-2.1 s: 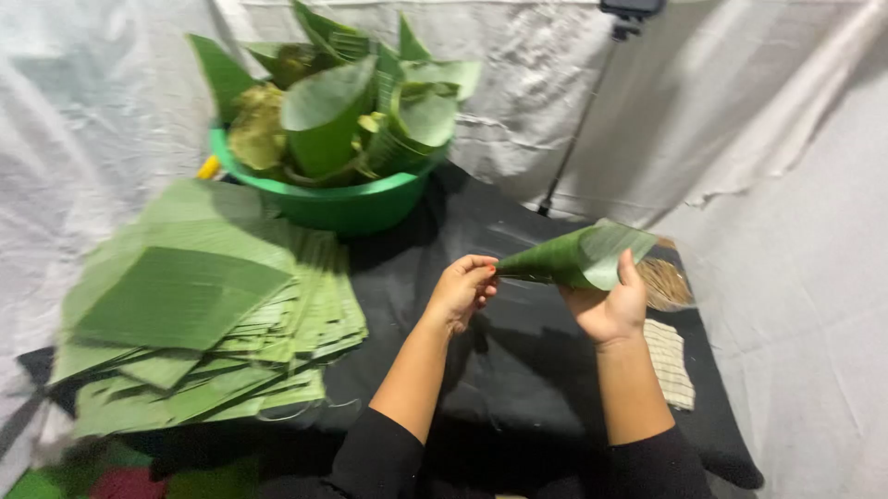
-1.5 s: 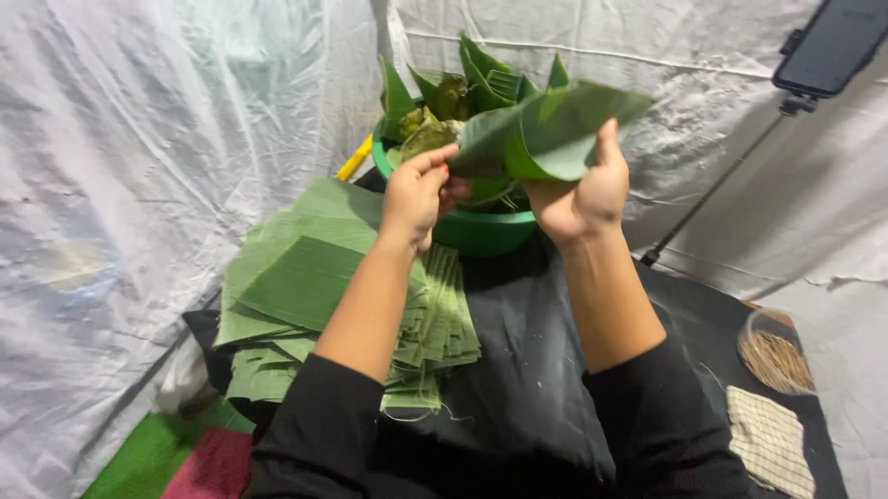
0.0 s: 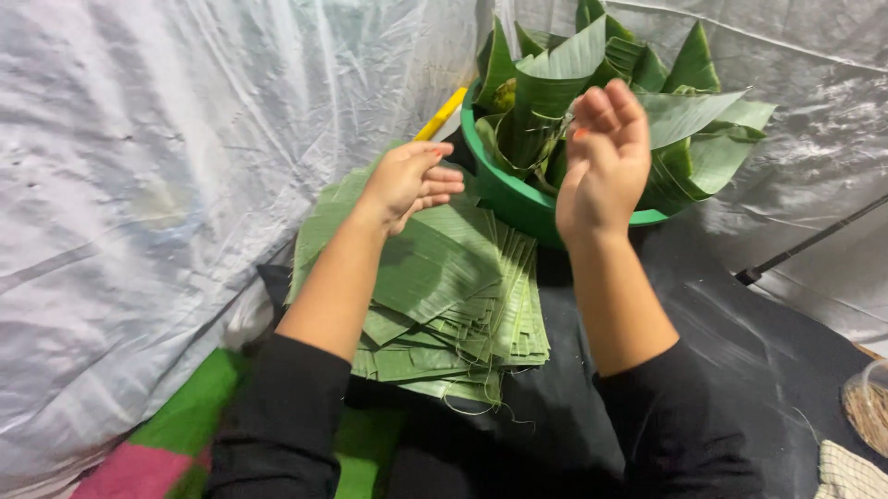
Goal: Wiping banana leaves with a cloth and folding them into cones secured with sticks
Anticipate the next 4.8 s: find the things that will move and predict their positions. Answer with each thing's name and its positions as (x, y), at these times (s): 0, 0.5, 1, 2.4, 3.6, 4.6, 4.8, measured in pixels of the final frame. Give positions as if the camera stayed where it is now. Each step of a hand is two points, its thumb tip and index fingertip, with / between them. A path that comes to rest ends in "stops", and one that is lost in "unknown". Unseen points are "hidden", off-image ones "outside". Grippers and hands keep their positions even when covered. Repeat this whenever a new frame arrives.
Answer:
dark green banana leaf sheet: (409, 270) (409, 270) (401, 268) (682, 418) (724, 420) (673, 430) (659, 418)
white checkered cloth: (853, 474) (853, 474) (853, 474) (853, 474) (663, 409) (668, 384) (712, 392)
left hand: (437, 153)/(450, 149) (349, 270)/(360, 237) (352, 262)/(325, 242) (610, 394)/(612, 366) (605, 404)/(611, 401) stops
right hand: (584, 139)/(614, 87) (444, 276)/(445, 242) (423, 328)/(415, 317) (725, 472)/(731, 446) (639, 415)/(649, 383) (643, 388)/(656, 360) (692, 399)/(707, 375)

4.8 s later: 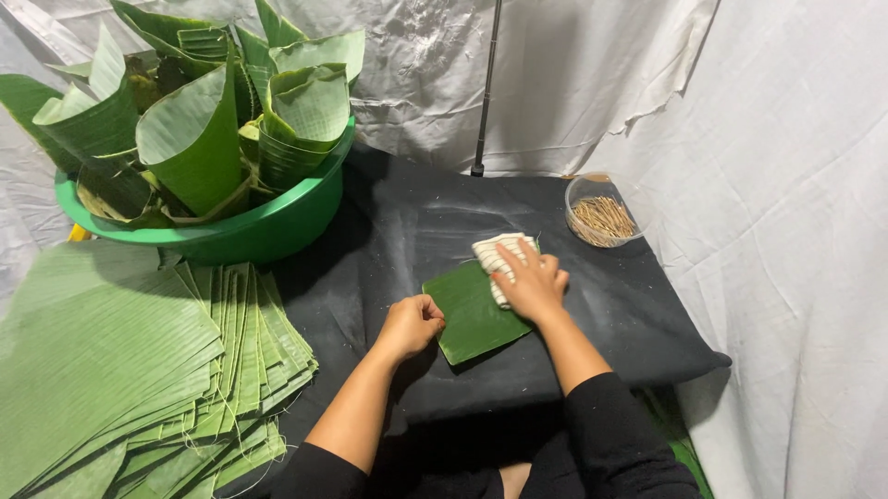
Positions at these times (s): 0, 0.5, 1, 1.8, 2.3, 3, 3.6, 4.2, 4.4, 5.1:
dark green banana leaf sheet: (480, 308) (509, 281) (489, 303) (486, 306) (503, 281) (503, 274) (490, 299) (505, 285) (500, 296) (513, 282)
white checkered cloth: (504, 261) (469, 289) (546, 269) (523, 254) (471, 310) (475, 292) (413, 301) (468, 298) (438, 305) (476, 279)
left hand: (440, 327)/(440, 326) (441, 327)/(439, 324) (439, 328)/(439, 324) (438, 329)/(439, 324) (433, 324)/(437, 320) (546, 325)/(525, 287) (461, 314)/(456, 308) (515, 324)/(504, 298) (483, 327)/(474, 302) (521, 306)/(513, 280)
right hand: (498, 274)/(499, 249) (469, 315)/(454, 289) (541, 284)/(534, 266) (521, 268)/(513, 254) (509, 303)/(502, 274) (536, 319)/(524, 305) (530, 313)/(517, 291) (534, 316)/(520, 294) stops

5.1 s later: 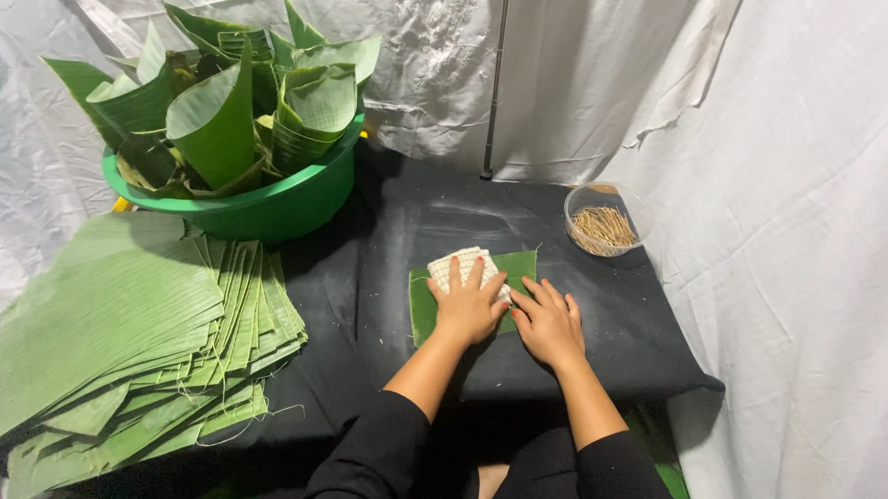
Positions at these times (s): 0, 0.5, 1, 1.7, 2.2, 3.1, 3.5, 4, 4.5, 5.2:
dark green banana leaf sheet: (499, 280) (481, 297) (495, 283) (439, 302) (481, 296) (479, 292) (471, 297) (469, 296) (467, 293) (473, 290)
white checkered cloth: (466, 276) (419, 275) (466, 295) (479, 282) (423, 273) (432, 304) (334, 275) (322, 299) stops
left hand: (503, 303)/(500, 278) (448, 297)/(448, 284) (504, 329)/(499, 306) (513, 313)/(513, 295) (455, 296)/(451, 277) (461, 334)/(456, 313) (368, 295)/(362, 277) (422, 364)/(421, 330) (418, 329)/(418, 326) (405, 265)/(411, 263)
right hand: (517, 313)/(510, 295) (517, 311)/(508, 290) (520, 313)/(510, 291) (523, 312)/(512, 293) (517, 312)/(509, 290) (517, 309)/(508, 288) (516, 311)/(506, 290) (515, 311)/(506, 290) (491, 347)/(495, 302) (545, 289)/(542, 287)

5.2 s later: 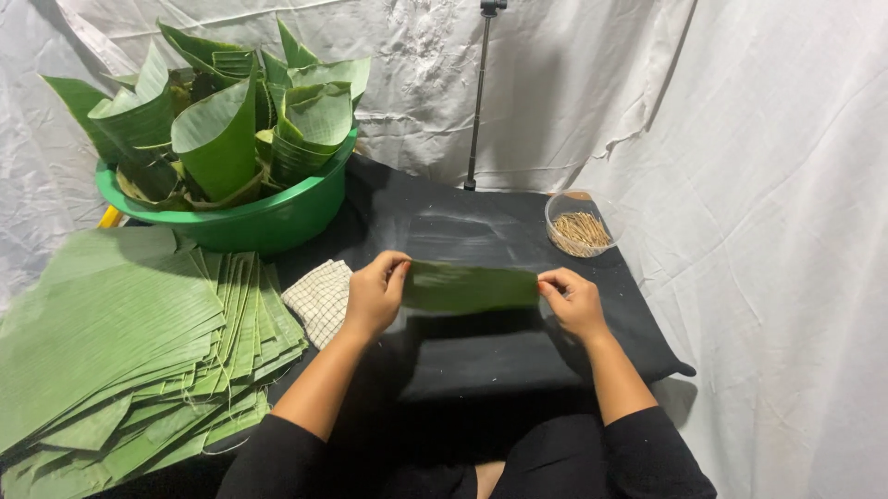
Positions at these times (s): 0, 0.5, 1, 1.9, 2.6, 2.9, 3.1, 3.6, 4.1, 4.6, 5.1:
dark green banana leaf sheet: (472, 288) (484, 300) (477, 297) (513, 297) (487, 297) (449, 297) (440, 294) (487, 295) (443, 291) (486, 294) (436, 292)
white checkered cloth: (320, 301) (320, 301) (323, 294) (491, 278) (439, 283) (496, 266) (483, 272) (428, 264) (483, 290) (442, 286) (477, 289)
left hand: (407, 266)/(412, 264) (419, 259)/(422, 259) (383, 323)/(372, 272) (492, 295)/(501, 268) (460, 306)/(463, 289) (520, 299)/(519, 277) (513, 297)/(508, 276) (451, 285)/(447, 274) (520, 324)/(512, 302) (467, 304)/(460, 298) (511, 315)/(503, 293)

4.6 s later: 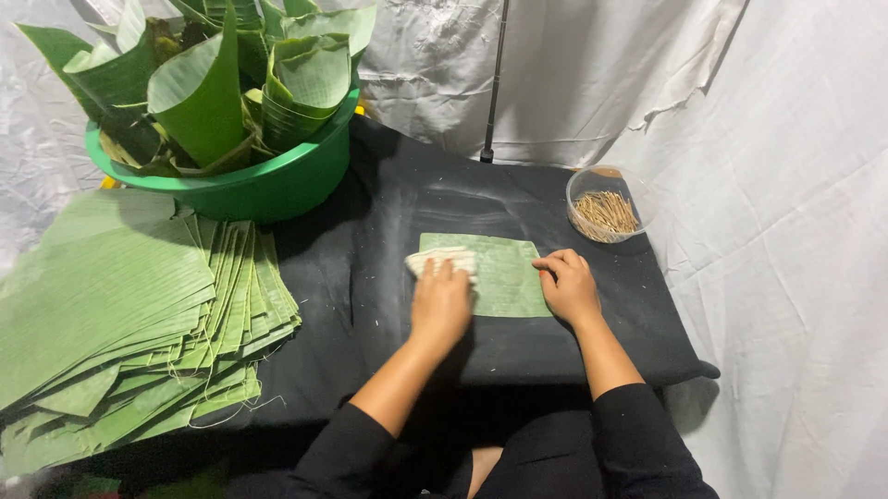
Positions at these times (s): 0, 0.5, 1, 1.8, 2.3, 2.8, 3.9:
dark green banana leaf sheet: (491, 277) (437, 271) (493, 276) (495, 276) (511, 275) (521, 271) (456, 275)
white checkered cloth: (443, 266) (480, 271) (442, 241) (443, 245) (466, 289) (468, 282) (490, 251)
left hand: (469, 287)/(462, 279) (515, 301)/(509, 277) (465, 262)/(463, 249) (460, 267)/(458, 254) (428, 298)/(424, 270) stops
right hand: (543, 274)/(535, 266) (544, 274)/(535, 268) (545, 274)/(536, 267) (545, 274)/(536, 267) (541, 271)/(533, 269) (450, 294)/(449, 266) (472, 264)/(469, 243)

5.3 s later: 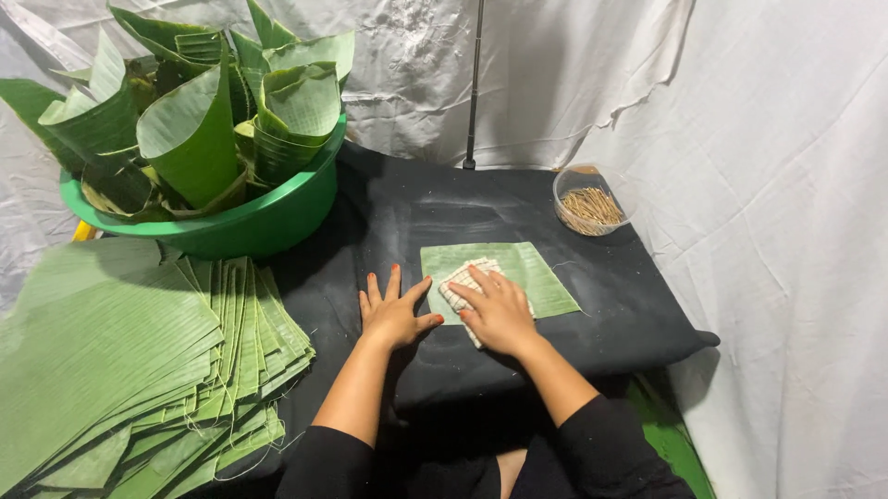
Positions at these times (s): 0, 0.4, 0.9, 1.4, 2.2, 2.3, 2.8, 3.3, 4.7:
dark green banana leaf sheet: (516, 276) (487, 283) (488, 284) (492, 282) (500, 286) (497, 287) (491, 280) (495, 288) (494, 289)
white checkered cloth: (473, 288) (550, 288) (617, 287) (616, 288) (635, 295) (635, 295) (635, 295) (635, 295) (547, 248)
left hand: (441, 318)/(427, 281) (441, 318)/(427, 282) (441, 335)/(443, 305) (434, 307)/(436, 306) (428, 289)/(433, 285) (428, 293)/(432, 282) (421, 288)/(422, 291) (418, 299)/(419, 297) (436, 321)/(438, 308)
right hand: (463, 313)/(450, 287) (544, 302)/(529, 284) (602, 295)/(593, 275) (598, 295)/(591, 274) (574, 301)/(566, 293) (582, 295)/(574, 286) (571, 264)/(568, 263) (565, 272)/(567, 266) (542, 267)/(537, 244)

